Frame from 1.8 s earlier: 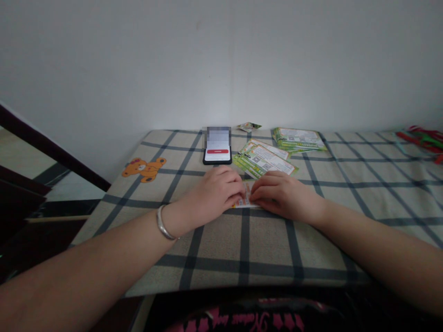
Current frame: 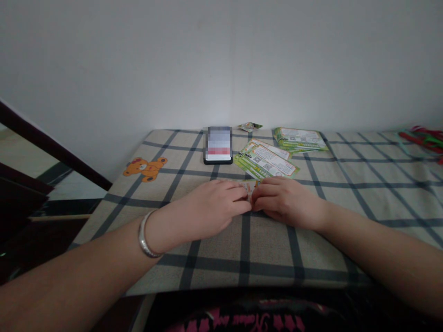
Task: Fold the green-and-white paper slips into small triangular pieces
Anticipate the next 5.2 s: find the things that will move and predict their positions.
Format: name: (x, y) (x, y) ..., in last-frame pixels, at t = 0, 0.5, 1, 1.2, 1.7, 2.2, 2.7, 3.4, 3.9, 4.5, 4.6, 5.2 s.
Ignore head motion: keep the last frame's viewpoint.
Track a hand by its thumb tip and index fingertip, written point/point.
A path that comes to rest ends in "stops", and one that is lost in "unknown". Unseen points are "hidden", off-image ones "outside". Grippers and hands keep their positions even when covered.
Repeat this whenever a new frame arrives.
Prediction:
left hand: (235, 213)/(246, 210) (231, 211)/(247, 209) (234, 205)/(246, 208) (231, 209)/(238, 212) (226, 205)/(232, 215) unknown
right hand: (257, 208)/(253, 213) (270, 205)/(267, 214) (278, 204)/(275, 213) (281, 204)/(278, 214) (286, 203)/(278, 214) (288, 201)/(281, 211) (277, 208)/(264, 200) (274, 211)/(261, 202) (276, 200)/(268, 202) (276, 204)/(267, 205) (275, 202)/(270, 202) (274, 206)/(268, 207)

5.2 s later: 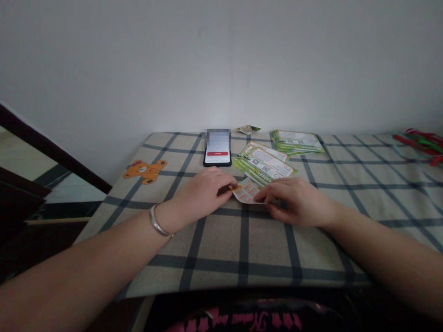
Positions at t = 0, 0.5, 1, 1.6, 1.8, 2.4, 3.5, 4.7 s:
left hand: (232, 191)/(236, 188) (235, 193)/(244, 182) (240, 195)/(246, 183) (246, 197)/(249, 188) (242, 195)/(247, 188) (241, 193)/(241, 189) (241, 193)/(241, 189) (242, 188)/(237, 186)
right hand: (271, 206)/(266, 207) (262, 206)/(257, 203) (256, 203)/(254, 199) (255, 196)/(256, 192) (254, 195)/(258, 192) (256, 194)/(264, 194) (256, 189)/(256, 185) (263, 181)/(263, 184)

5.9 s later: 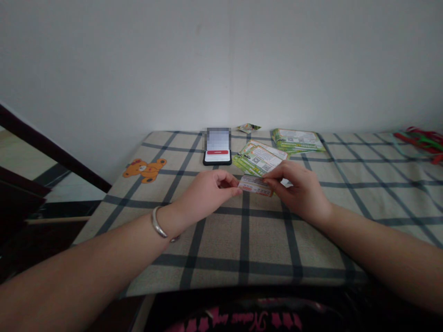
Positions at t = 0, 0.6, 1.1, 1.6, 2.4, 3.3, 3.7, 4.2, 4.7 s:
green-and-white printed paper slip: (255, 185) (252, 189) (251, 192) (250, 192) (248, 191) (247, 194) stops
left hand: (242, 190)/(237, 191) (242, 187)/(240, 185) (242, 188)/(240, 189) (242, 189)/(241, 184) (235, 184)/(237, 184) (234, 188)/(234, 186) (236, 189)/(239, 190) (231, 197)/(237, 200) (225, 204)/(238, 205)
right hand: (266, 180)/(267, 184) (260, 185)/(261, 188) (259, 187)/(259, 190) (257, 187)/(256, 187) (259, 186)/(256, 185) (256, 189)/(253, 187) (255, 188)/(250, 191) (258, 199)/(249, 201) (253, 203)/(249, 201)

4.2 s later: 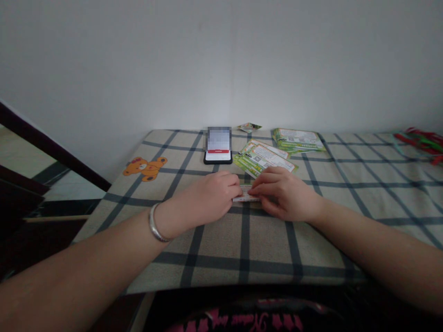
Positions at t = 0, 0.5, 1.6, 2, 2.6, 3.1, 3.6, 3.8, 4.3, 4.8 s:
left hand: (232, 196)/(238, 199) (226, 203)/(239, 203) (225, 207)/(236, 207) (226, 206)/(238, 209) (227, 206)/(234, 209) (227, 207)/(233, 209) (227, 208)/(235, 205) (227, 207)/(237, 204) (225, 206)/(237, 204) (233, 203)/(235, 204)
right hand: (259, 198)/(250, 199) (254, 202)/(250, 199) (254, 203)/(250, 201) (254, 203)/(249, 200) (253, 208)/(238, 204) (255, 207)/(244, 206) (264, 206)/(255, 209) (267, 207)/(260, 210) (275, 206)/(266, 212) (279, 204)/(271, 212)

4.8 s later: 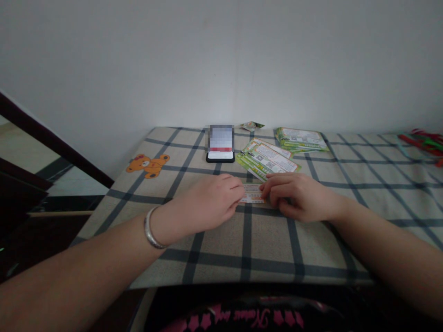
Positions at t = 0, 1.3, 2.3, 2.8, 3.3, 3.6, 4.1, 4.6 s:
green-and-white printed paper slip: (252, 194) (253, 191) (255, 188) (250, 187) (250, 189) (246, 185) (250, 188) (250, 191)
left hand: (236, 202)/(238, 202) (244, 191)/(246, 186) (247, 194)/(253, 187) (244, 192)/(246, 181) (241, 189)/(241, 181) (239, 182)/(236, 178) (240, 197)/(246, 195) (242, 204)/(250, 204)
right hand: (282, 203)/(274, 211) (266, 181)/(259, 180) (268, 189)/(263, 187) (263, 196)/(256, 187) (260, 202)/(254, 198) (263, 205)/(254, 205) (270, 204)/(259, 205) (270, 201)/(263, 201)

